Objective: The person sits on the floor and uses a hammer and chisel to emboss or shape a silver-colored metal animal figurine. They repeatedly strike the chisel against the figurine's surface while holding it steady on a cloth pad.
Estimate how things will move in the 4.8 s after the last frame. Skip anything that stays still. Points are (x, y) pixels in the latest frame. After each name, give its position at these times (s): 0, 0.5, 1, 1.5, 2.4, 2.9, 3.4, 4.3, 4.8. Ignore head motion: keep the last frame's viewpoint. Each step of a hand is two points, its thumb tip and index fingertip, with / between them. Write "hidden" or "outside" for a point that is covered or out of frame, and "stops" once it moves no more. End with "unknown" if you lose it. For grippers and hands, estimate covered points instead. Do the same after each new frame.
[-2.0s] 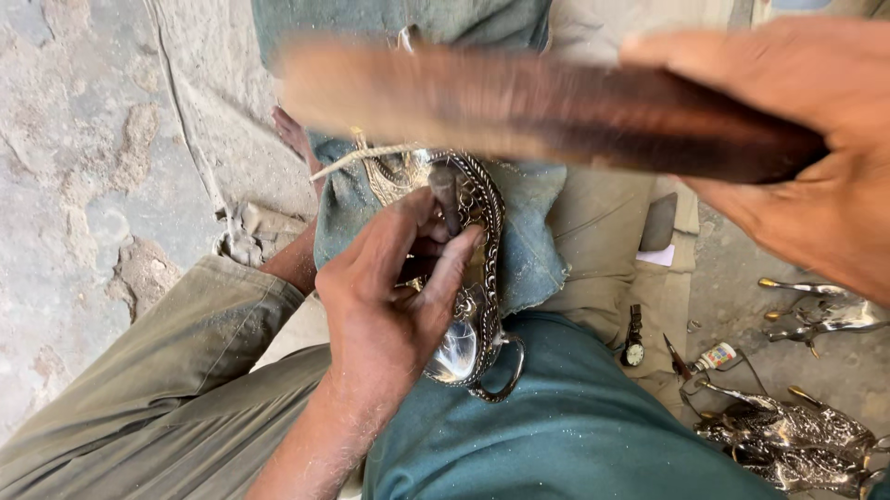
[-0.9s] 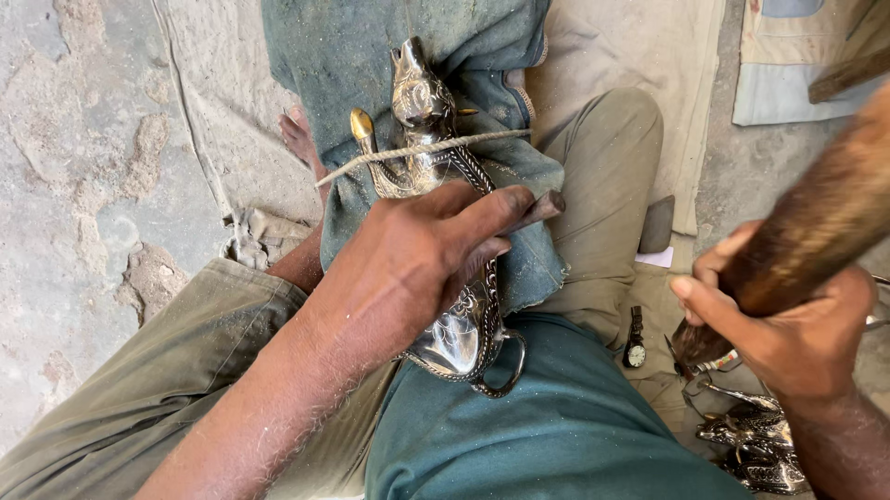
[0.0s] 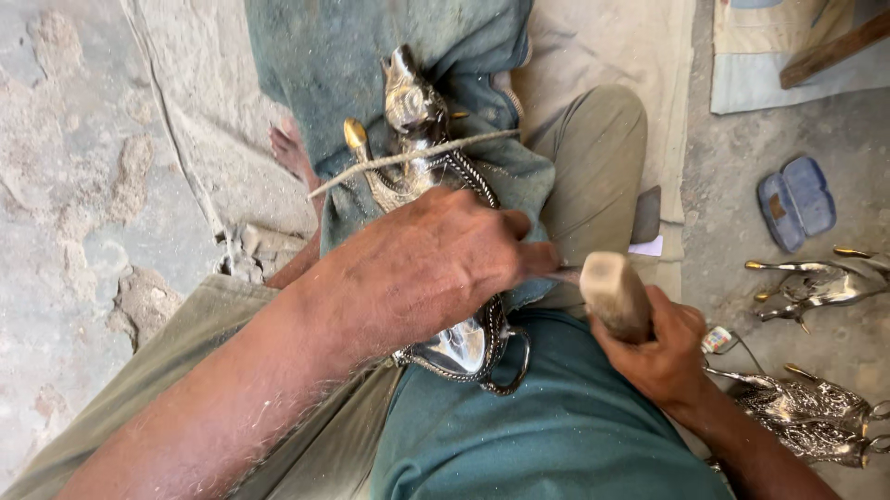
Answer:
small steel chisel: (553, 274) (547, 215) (547, 231) (531, 211) (435, 199) (434, 226) (490, 210) (529, 269) (524, 234)
wooden mallet stick: (616, 296) (759, 210) (772, 249) (714, 152) (676, 57) (519, 162) (755, 147) (708, 315) (777, 247)
left hand: (515, 258)/(564, 248) (483, 230)/(536, 198) (482, 237)/(548, 207) (493, 232)/(525, 190) (454, 235)/(419, 192) (452, 242)/(423, 228) (477, 246)/(489, 197) (475, 255)/(535, 245) (497, 225)/(549, 202)
right hand: (595, 321)/(627, 309) (630, 301)/(647, 260) (640, 255)/(682, 221) (648, 229)/(668, 204) (626, 114)/(629, 67) (670, 127)/(588, 96) (679, 238)/(692, 176) (630, 319)/(646, 299) (654, 296)/(679, 265)

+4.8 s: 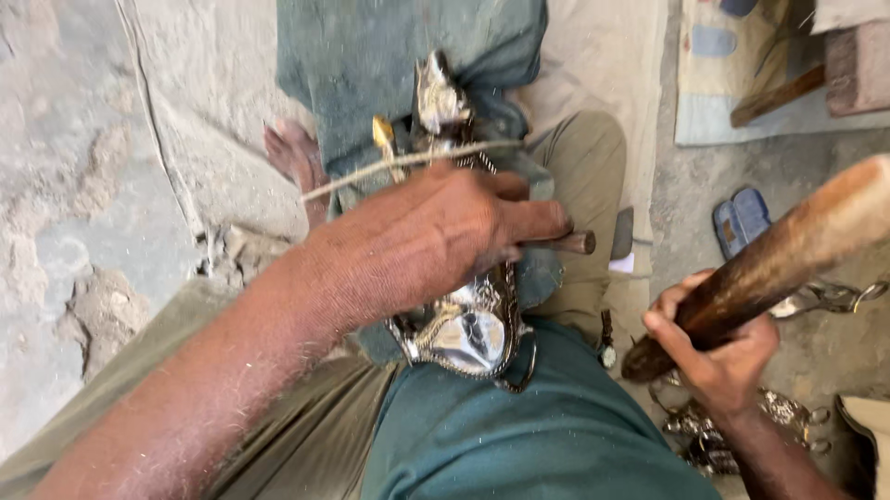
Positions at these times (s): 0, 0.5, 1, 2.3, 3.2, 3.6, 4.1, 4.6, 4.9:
small steel chisel: (562, 242) (571, 265) (566, 248) (451, 202) (384, 209) (387, 227) (388, 223) (369, 188) (359, 157)
wooden mallet stick: (765, 271) (687, 320) (781, 326) (552, 130) (567, 290) hidden hidden hidden hidden
thin beige rope: (414, 158) (414, 158) (414, 158) (414, 158) (414, 158) (414, 158) (414, 158) (449, 146) (439, 144)
left hand: (536, 232)/(588, 212) (524, 244)/(572, 243) (509, 237)/(567, 227) (471, 240)/(446, 187) (415, 233)/(386, 214) (427, 260)/(398, 241) (429, 251)/(404, 235) (379, 190)/(383, 151) (355, 157)/(364, 104)
right hand: (652, 314)/(677, 285) (626, 333)/(653, 315) (650, 325)/(678, 298) (639, 146)/(633, 99) (566, 329)/(577, 281) (606, 224)/(655, 198) (632, 203)/(663, 174) (511, 321)/(520, 306) (496, 320)/(495, 307)

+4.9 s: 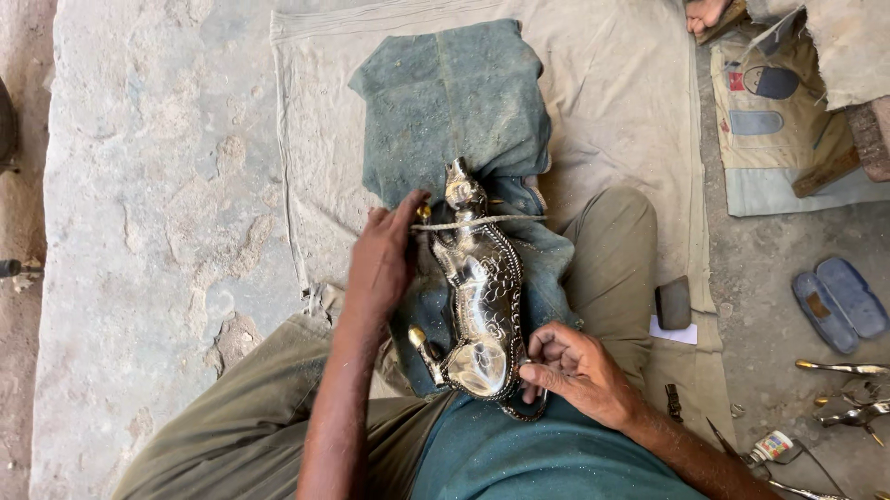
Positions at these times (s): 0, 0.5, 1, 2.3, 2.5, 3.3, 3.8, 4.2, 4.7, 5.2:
engraved silver bull figurine: (483, 285) (480, 283) (485, 292) (475, 281) (473, 280) (485, 281) (476, 293) (449, 295) (444, 286) (449, 298)
small steel chisel: (414, 233) (424, 115) hidden hidden hidden (425, 212) (401, 257) (379, 299) hidden hidden
thin beige rope: (477, 221) (499, 128) (479, 150) (479, 150) (479, 150) (524, 168) (504, 155) (522, 232) (501, 216) (507, 235)
left hand: (412, 234)/(419, 194) (441, 112)/(424, 74) (450, 181)/(443, 207) (385, 282)/(383, 273) (419, 210)/(410, 187) (443, 217)/(424, 191) (415, 92)/(404, 113) (396, 298)/(389, 274) (453, 264)/(386, 233) (467, 282)/(406, 228)
right hand: (525, 370)/(528, 360) (522, 366)/(507, 323) (540, 371)/(536, 377) (530, 343)/(521, 307) (505, 336)/(506, 312) (504, 335)/(500, 246) (499, 345)/(495, 258) (490, 350)/(483, 275) (484, 342)/(480, 281) (454, 100)/(453, 38)

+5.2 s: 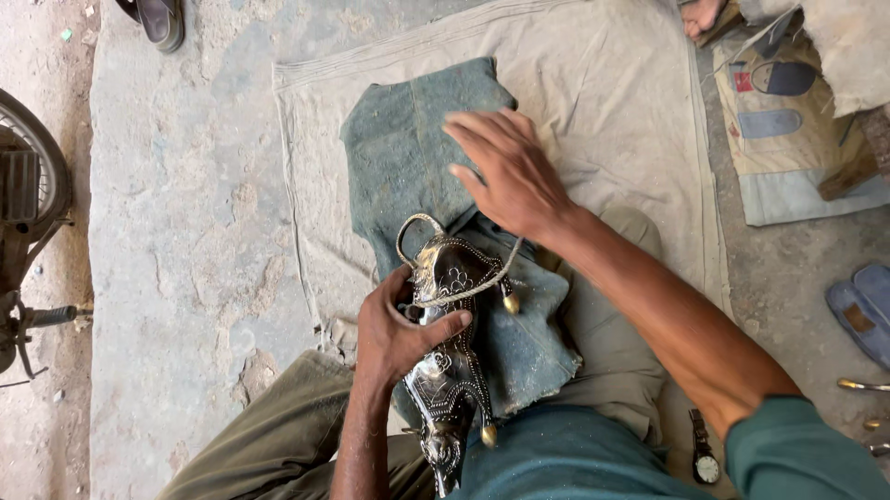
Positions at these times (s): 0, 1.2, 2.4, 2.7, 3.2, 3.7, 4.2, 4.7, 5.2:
small steel chisel: hidden (411, 367) (504, 277) (521, 277) (535, 296) (544, 316) (528, 277) (531, 291) (530, 272)
wooden mallet stick: hidden hidden (651, 273) (675, 288) (651, 342) (713, 367) (725, 321) (702, 349) (675, 294)
left hand: (465, 322)/(407, 268) (457, 355)/(420, 334) (481, 290)/(512, 258) (477, 287)/(520, 256) (498, 284)/(537, 277) (521, 295)/(516, 305) (507, 267)/(532, 263) (501, 280)/(533, 277) (490, 269)/(521, 256)
right hand: (427, 157)/(420, 100) (489, 237)/(479, 245) (594, 308)/(606, 278) (638, 362)/(651, 342) (620, 392)/(642, 374) (622, 392)/(638, 379) (640, 371)/(665, 347) (610, 377)/(627, 372) (614, 368)/(630, 357)

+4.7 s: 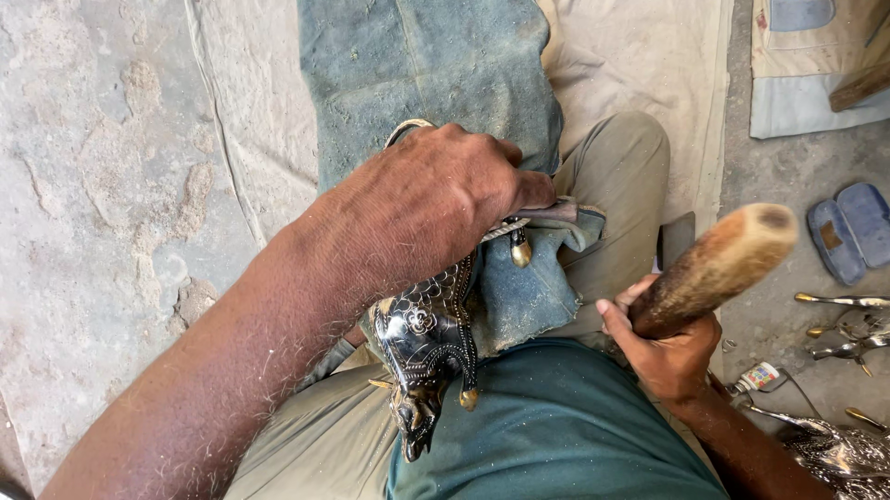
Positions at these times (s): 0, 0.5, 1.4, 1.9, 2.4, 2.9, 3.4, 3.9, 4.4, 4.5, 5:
small steel chisel: (547, 212) (545, 188) (466, 163) (417, 179) (470, 159) (538, 199) (534, 228) (426, 179) (427, 197) (387, 197) (397, 171)
wooden mallet stick: (709, 275) (696, 215) (626, 160) (845, 104) (684, 119) (632, 231) (707, 281) (652, 191) (610, 168) (619, 101) (617, 79)
left hand: (509, 198)/(548, 195) (493, 183)/(532, 166) (465, 202)/(476, 148) (445, 198)/(417, 157) (467, 203)/(468, 145) (478, 202)/(530, 178) (472, 206)/(545, 185) (447, 211)/(426, 162) (443, 211)/(423, 177) (425, 206)/(391, 175) (434, 189)/(397, 167)
right hand: (602, 304)/(622, 299) (614, 296)/(632, 284) (685, 230)/(717, 192) (699, 147)/(734, 91) (678, 244)/(709, 178) (630, 291)/(649, 271) (607, 303)/(630, 291) (708, 249)/(733, 159) (731, 193)/(716, 97) (720, 177)/(752, 64) (711, 150)/(720, 21)

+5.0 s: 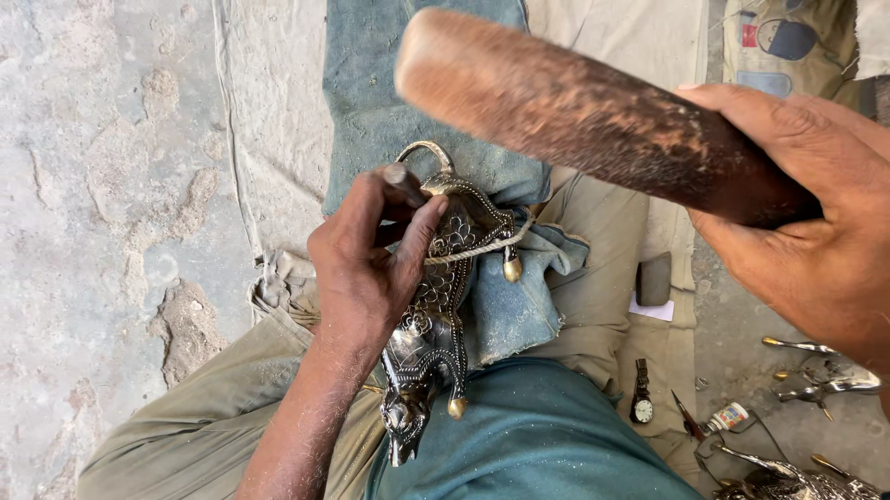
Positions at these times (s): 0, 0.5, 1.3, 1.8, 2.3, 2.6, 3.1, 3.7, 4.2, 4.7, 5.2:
small steel chisel: (407, 187) (398, 193) (445, 181) (456, 171) (523, 195) (534, 204) (528, 198) (473, 162) (427, 205) (380, 197) (389, 201)
wooden mallet stick: (605, 122) (495, 124) (619, 80) (656, 103) (621, 260) (636, 274) (629, 252) (694, 132) (574, 173) (809, 79) (508, 162)
left hand: (440, 206)/(408, 183) (436, 206)/(403, 194) (456, 206)/(444, 164) (468, 200)/(469, 158) (486, 193)/(527, 176) (491, 193)/(535, 185) (486, 180)/(528, 176) (461, 202)/(468, 155) (440, 210)/(421, 186) (415, 205)/(384, 197) (429, 205)/(386, 188)
right hand: (681, 187)/(687, 84) (661, 125)/(617, 32) (678, 167)/(652, 91) (688, 188)/(711, 105) (579, 328)/(602, 287) (584, 329)/(614, 289) (594, 309)/(620, 274) (648, 225)/(652, 157) (672, 193)/(639, 101) (723, 132)/(741, 96) (667, 198)/(589, 77)

